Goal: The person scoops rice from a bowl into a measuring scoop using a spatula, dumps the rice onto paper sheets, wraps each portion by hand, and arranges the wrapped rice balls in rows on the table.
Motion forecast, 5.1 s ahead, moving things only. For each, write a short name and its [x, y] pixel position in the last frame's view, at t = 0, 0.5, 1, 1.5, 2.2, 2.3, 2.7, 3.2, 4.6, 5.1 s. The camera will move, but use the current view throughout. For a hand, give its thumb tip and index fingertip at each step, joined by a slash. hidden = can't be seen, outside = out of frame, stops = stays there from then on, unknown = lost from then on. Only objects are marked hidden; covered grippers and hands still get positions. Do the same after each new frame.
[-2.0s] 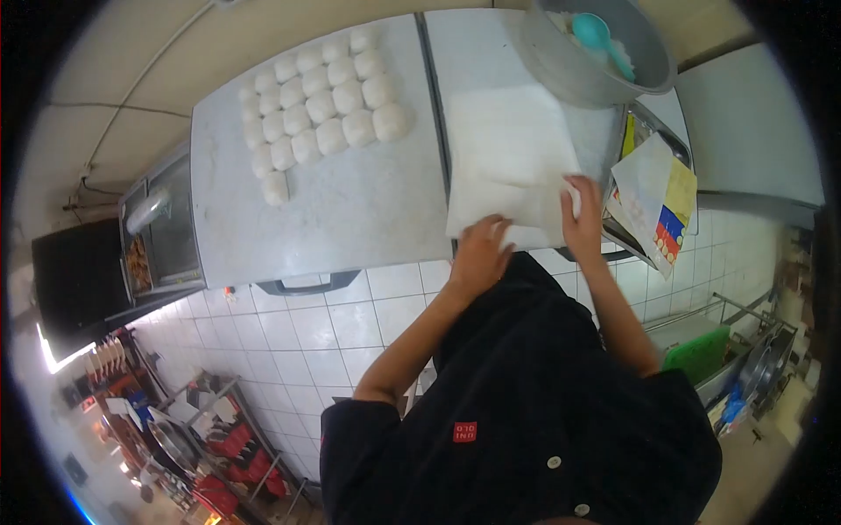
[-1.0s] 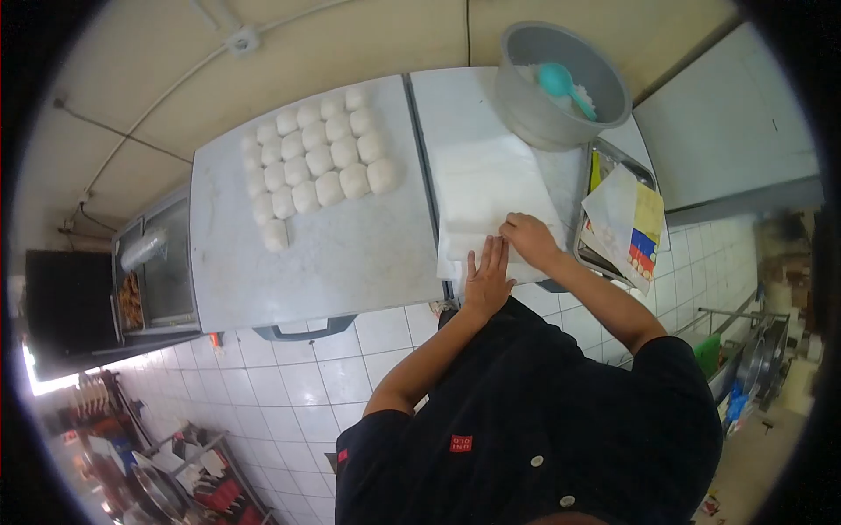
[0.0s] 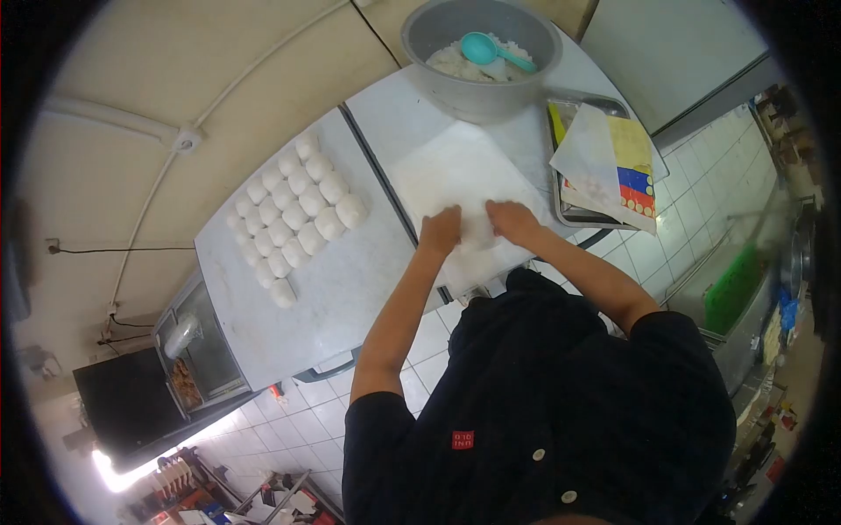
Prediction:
teal measuring scoop: [488, 50] [488, 50] [488, 50] [488, 50] [488, 50] [488, 50] [488, 50] [488, 50] [472, 32] [450, 33]
paper-wrapped rice ball: [476, 231] [477, 235] [465, 220] [397, 225] [293, 280] stops
left hand: [456, 230]/[455, 221] [455, 245]/[452, 239] [438, 217]/[441, 212] [361, 217]/[388, 204] [291, 274]/[291, 285] [292, 274]/[288, 287] [280, 298]/[267, 302] [296, 290]/[271, 298] [461, 11]/[467, 2] [435, 33]/[429, 30]
right hand: [493, 222]/[491, 216] [500, 238]/[497, 222] [488, 241]/[472, 213] [414, 240]/[379, 218] [361, 283]/[348, 269] [354, 286]/[343, 272] [304, 287]/[305, 275] [324, 291]/[325, 294] [519, 64]/[504, 70] [515, 79]/[502, 81]

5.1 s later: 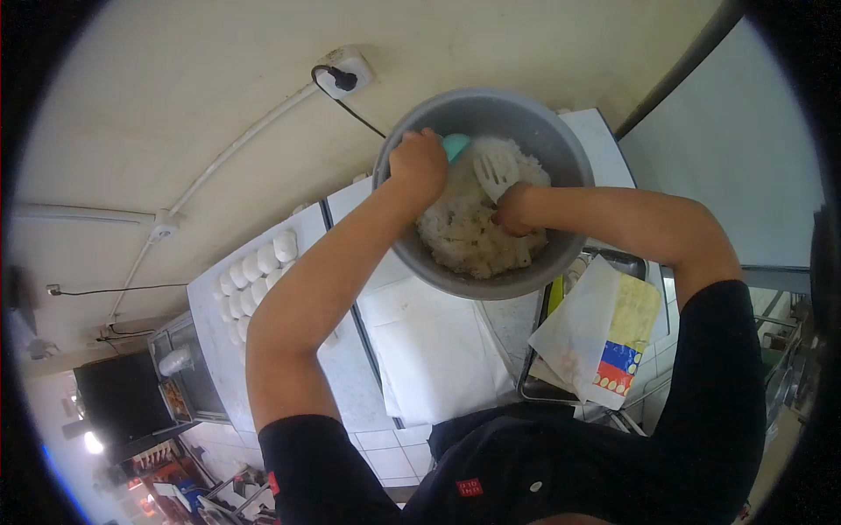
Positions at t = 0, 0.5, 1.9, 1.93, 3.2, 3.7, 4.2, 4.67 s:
teal measuring scoop: [452, 147] [459, 156] [445, 215] [441, 213] [443, 196] [397, 169] [423, 201] [411, 207]
white slotted rice spatula: [497, 177] [546, 102] [541, 206] [531, 219] [520, 177] [565, 207] [484, 195] [450, 192]
paper-wrapped rice ball: hidden hidden [470, 183] [473, 173] [458, 187] [408, 158] [440, 194] [431, 213]
left hand: [426, 160]/[421, 150] [435, 167]/[437, 156] [464, 229]/[464, 255] [463, 232]/[463, 258] [463, 240]/[468, 258] [403, 222]/[418, 237] [440, 249]/[448, 268] [431, 270]/[438, 285]
right hand: [520, 231]/[507, 221] [598, 160]/[590, 127] [612, 267]/[600, 229] [605, 274]/[593, 236] [569, 218]/[540, 237] [603, 243]/[572, 249] [544, 246]/[524, 218] [499, 239]/[486, 208]

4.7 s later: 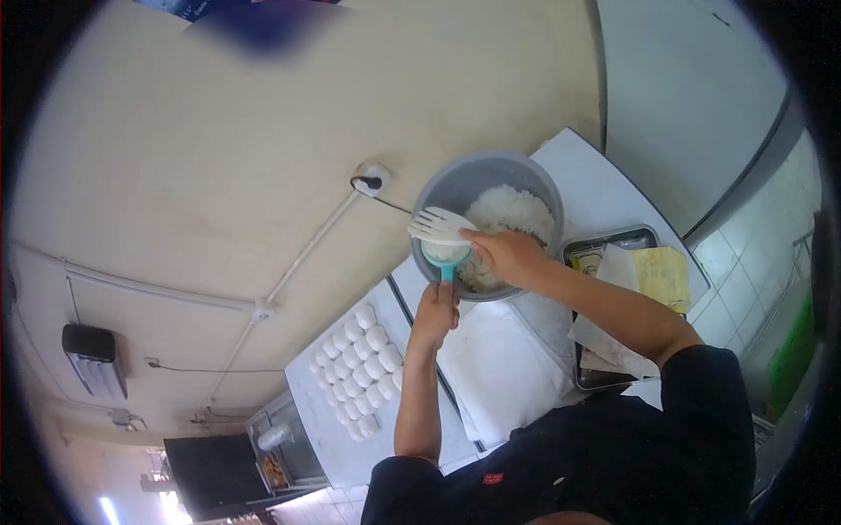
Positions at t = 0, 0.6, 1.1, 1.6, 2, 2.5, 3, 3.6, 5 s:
teal measuring scoop: [447, 259] [524, 344] [570, 320] [522, 367] [485, 198] [481, 236] stops
white slotted rice spatula: [448, 230] [445, 264] [442, 292] hidden hidden hidden hidden hidden hidden
paper-wrapped rice ball: [445, 249] [502, 360] [502, 373] [502, 383] [502, 390] [502, 390] [502, 390] [506, 402] [501, 382]
left hand: [447, 280]/[458, 291] [497, 407]/[511, 405] [497, 430]/[468, 411] [501, 434]/[468, 415] [510, 443]/[483, 423] [502, 443]/[494, 430] [489, 443]/[484, 428] [466, 432]/[468, 428] [522, 435]/[502, 414]
right hand: [481, 245]/[469, 231] [514, 394]/[508, 399] [517, 399]/[529, 372] [510, 418]/[494, 400] [467, 347]/[463, 329] [525, 430]/[520, 415] [536, 410]/[532, 403] [539, 407]/[542, 401] [498, 375]/[491, 358]

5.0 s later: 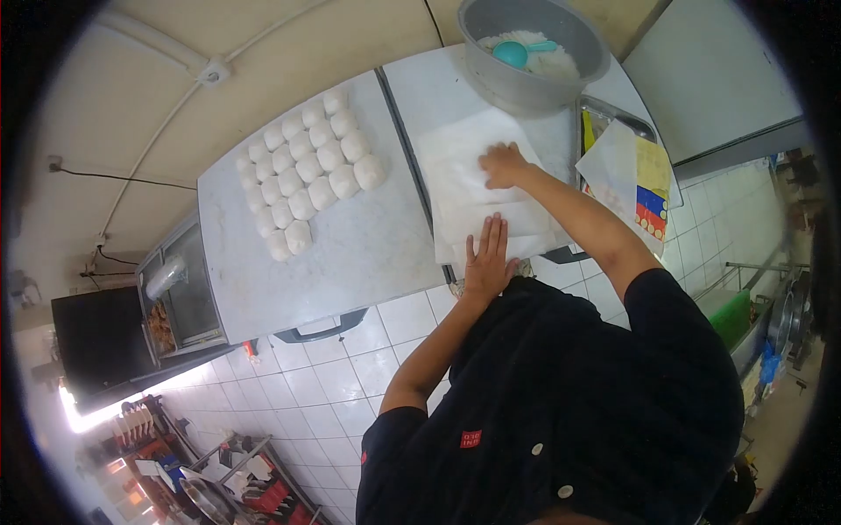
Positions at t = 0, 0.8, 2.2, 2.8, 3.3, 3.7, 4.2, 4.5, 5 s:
paper-wrapped rice ball: [491, 197] [491, 222] [492, 210] [463, 167] [383, 216] [325, 239] [316, 227] stops
left hand: [517, 259]/[503, 222] [494, 247]/[492, 222] [478, 227]/[471, 214] [453, 161]/[446, 170] [366, 208]/[377, 207] [297, 249]/[301, 246] [316, 244]/[306, 245] [325, 250]/[316, 251] [573, 29]/[572, 24]
right hand: [492, 186]/[487, 167] [504, 230]/[501, 220] [511, 229]/[504, 206] [487, 182]/[483, 152] [397, 234]/[378, 202] [319, 250]/[324, 243] [314, 234]/[332, 216] [360, 245]/[361, 248] [572, 247]/[559, 242]

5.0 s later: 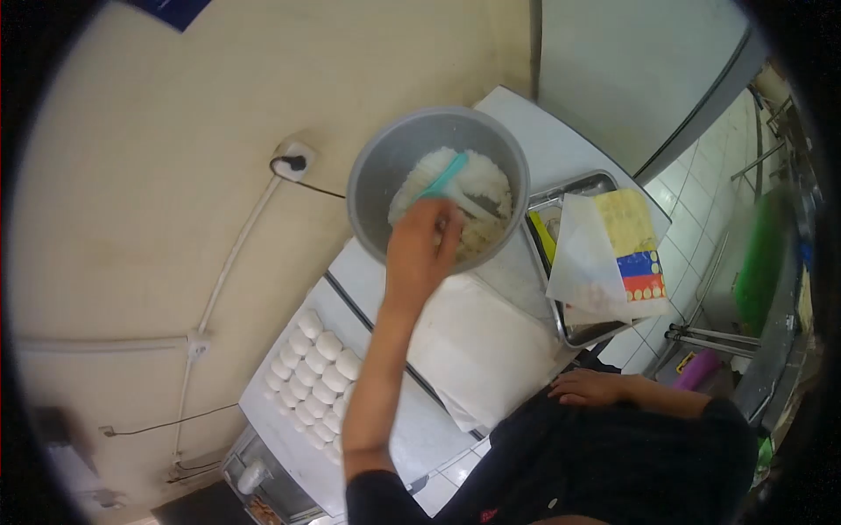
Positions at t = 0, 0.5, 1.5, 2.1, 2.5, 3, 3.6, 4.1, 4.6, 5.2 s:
teal measuring scoop: [443, 180] [451, 195] [403, 178] [438, 205] [475, 228] [493, 200] [467, 184] [428, 201] [412, 217] [398, 212]
white slotted rice spatula: [469, 205] [469, 205] [443, 152] [420, 147] [423, 137] [425, 144] [440, 113] [439, 205] [411, 194] [427, 178]
portion of white rice: hidden hidden hidden hidden hidden hidden [474, 177] [422, 175] [409, 209] [396, 203]
left hand: [457, 220]/[453, 211] [456, 174]/[453, 157] [397, 198]/[393, 198] [415, 227]/[412, 230] [441, 258]/[440, 256] [485, 212]/[487, 217] [451, 207]/[456, 229] [438, 219]/[447, 241] [421, 245]/[440, 259] [416, 248]/[435, 259]
right hand: [561, 402]/[551, 394] [573, 201]/[560, 195] [486, 137]/[464, 133] [474, 143]/[452, 119] [479, 140]/[458, 111] [477, 138]/[458, 114] [496, 130]/[474, 104] [493, 201]/[469, 182] [464, 177]/[440, 170] [455, 173]/[438, 159]

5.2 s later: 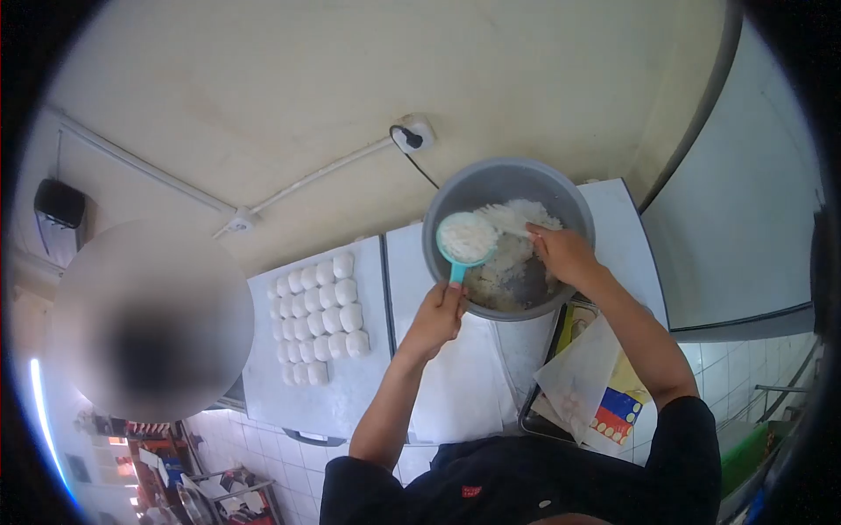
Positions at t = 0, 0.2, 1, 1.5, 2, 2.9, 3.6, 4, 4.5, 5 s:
teal measuring scoop: [465, 244] [437, 256] [315, 430] [301, 503] [304, 521] [339, 511] [412, 423] [441, 405] [422, 410] [424, 336]
white slotted rice spatula: [510, 222] [540, 260] stops
portion of white rice: [468, 236] [439, 248] [317, 420] [300, 497] [303, 516] [338, 505] [420, 410] [427, 407] [435, 404] [442, 401]
left hand: [459, 281]/[468, 297] [431, 298]/[446, 308] [327, 454]/[346, 453] [319, 513]/[331, 509] outside/[336, 523] [359, 520]/[370, 513] [423, 454]/[419, 434] [438, 428]/[411, 397] [432, 429]/[409, 401] [440, 447]/[424, 418]
right hand: [530, 239]/[526, 218] [546, 252]/[539, 195] outside [251, 521]/[244, 517] outside outside [419, 437]/[414, 431] [466, 420]/[465, 400] [451, 424]/[443, 405] [452, 385]/[452, 368]

